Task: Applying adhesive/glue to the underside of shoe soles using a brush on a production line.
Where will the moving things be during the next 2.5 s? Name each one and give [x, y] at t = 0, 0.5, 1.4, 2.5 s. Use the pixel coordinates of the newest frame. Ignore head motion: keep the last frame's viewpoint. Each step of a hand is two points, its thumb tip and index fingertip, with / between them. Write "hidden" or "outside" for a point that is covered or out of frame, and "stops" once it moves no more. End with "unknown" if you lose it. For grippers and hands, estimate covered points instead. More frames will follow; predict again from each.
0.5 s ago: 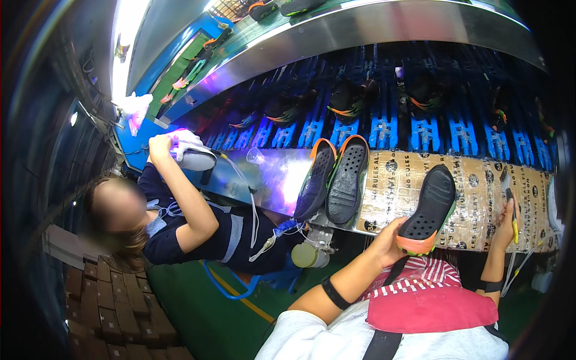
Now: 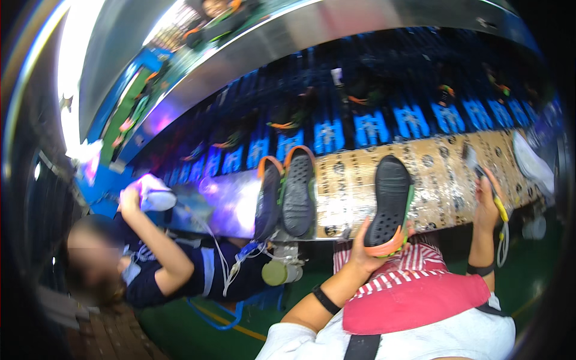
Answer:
black shoe sole with orange and green trim: [391, 206] [365, 199] [366, 207] [354, 204]
glue brush with black and yellow handle: [486, 185] [456, 204] [424, 214] [391, 224]
left hand: [369, 216]/[399, 214] [352, 224]/[376, 209] [354, 218]/[380, 214] [343, 228]/[367, 213]
right hand: [485, 180]/[483, 168] [453, 204]/[453, 194] [411, 218]/[414, 204] [381, 222]/[383, 208]

